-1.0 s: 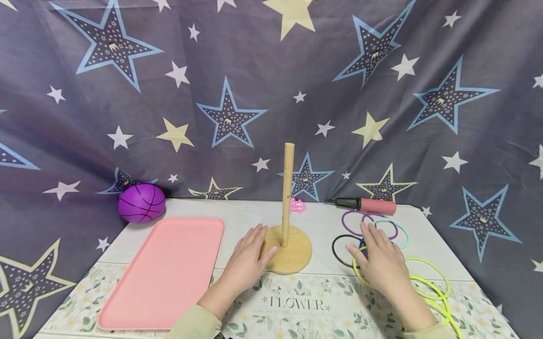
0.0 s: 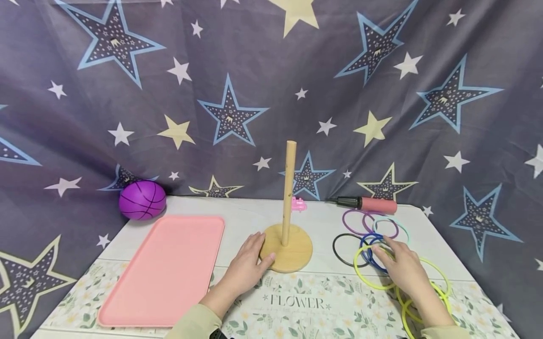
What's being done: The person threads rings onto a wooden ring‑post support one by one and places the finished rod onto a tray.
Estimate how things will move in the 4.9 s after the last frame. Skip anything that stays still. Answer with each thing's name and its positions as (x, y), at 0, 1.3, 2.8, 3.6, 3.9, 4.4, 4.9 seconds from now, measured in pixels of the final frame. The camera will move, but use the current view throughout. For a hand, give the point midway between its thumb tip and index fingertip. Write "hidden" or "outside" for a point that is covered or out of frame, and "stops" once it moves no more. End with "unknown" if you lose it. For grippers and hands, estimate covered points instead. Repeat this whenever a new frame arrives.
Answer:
yellow plastic ring: (377, 266) (377, 266) (361, 226) (341, 190) (334, 179) (319, 161) (304, 155)
right hand: (372, 239) (380, 249) (371, 215) (354, 183) (349, 171) (334, 155) (319, 148)

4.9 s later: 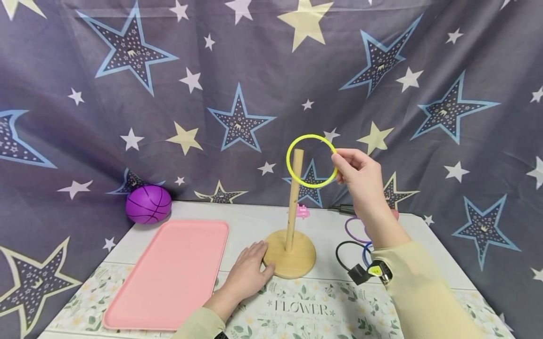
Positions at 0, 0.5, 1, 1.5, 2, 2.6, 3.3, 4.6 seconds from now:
yellow plastic ring: (312, 161) (302, 166) (297, 177) (293, 198) (292, 216) (290, 230) (289, 243) (290, 249)
right hand: (326, 155) (315, 159) (310, 170) (305, 191) (302, 209) (299, 223) (298, 233) (298, 237)

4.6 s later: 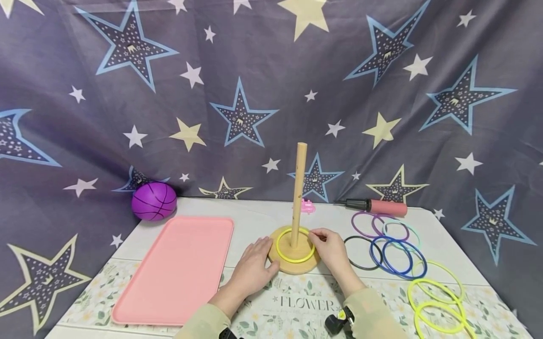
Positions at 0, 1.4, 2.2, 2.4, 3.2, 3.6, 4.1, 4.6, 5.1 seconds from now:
yellow plastic ring: (445, 327) (445, 327) (445, 327) (445, 327) (445, 327) (443, 329) (444, 323) (439, 314) (432, 300)
right hand: (304, 233) (321, 229) (387, 242) (400, 248) (434, 283) (435, 297) (432, 299) (430, 290) (430, 274)

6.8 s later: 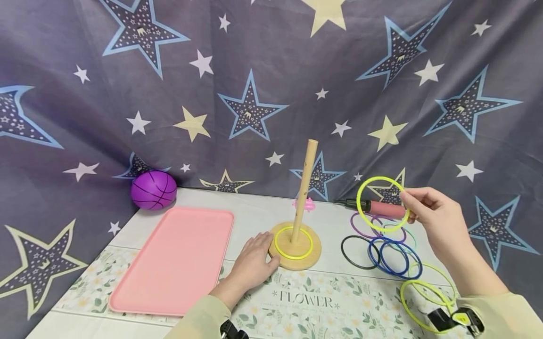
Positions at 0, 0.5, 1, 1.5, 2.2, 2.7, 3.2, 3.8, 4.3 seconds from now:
yellow plastic ring: (384, 204) (362, 183) (340, 163) (327, 155) (318, 159) (312, 171) (309, 182) (305, 199) (303, 210)
right hand: (393, 195) (372, 174) (351, 155) (339, 148) (329, 153) (323, 165) (320, 177) (315, 194) (311, 204)

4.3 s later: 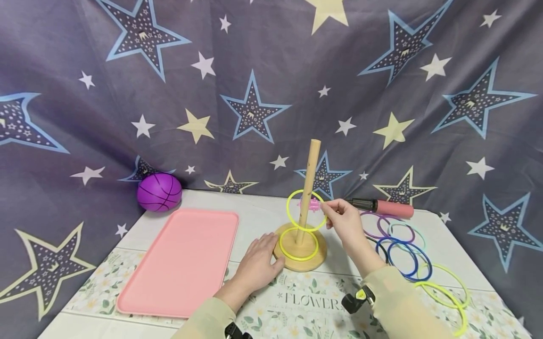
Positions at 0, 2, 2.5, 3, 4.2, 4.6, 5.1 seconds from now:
yellow plastic ring: (307, 211) (299, 239) stops
right hand: (316, 205) (307, 230) (307, 233) (308, 235) (308, 234) (311, 229) (327, 228)

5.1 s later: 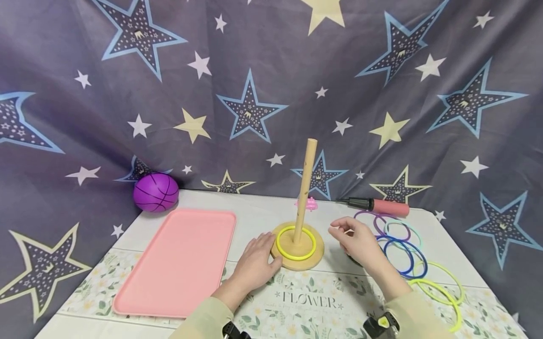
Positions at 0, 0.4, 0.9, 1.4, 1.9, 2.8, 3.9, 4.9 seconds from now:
right hand: (324, 227) (350, 231) (380, 240) (406, 252) (424, 262) (429, 278) (423, 288) (425, 281)

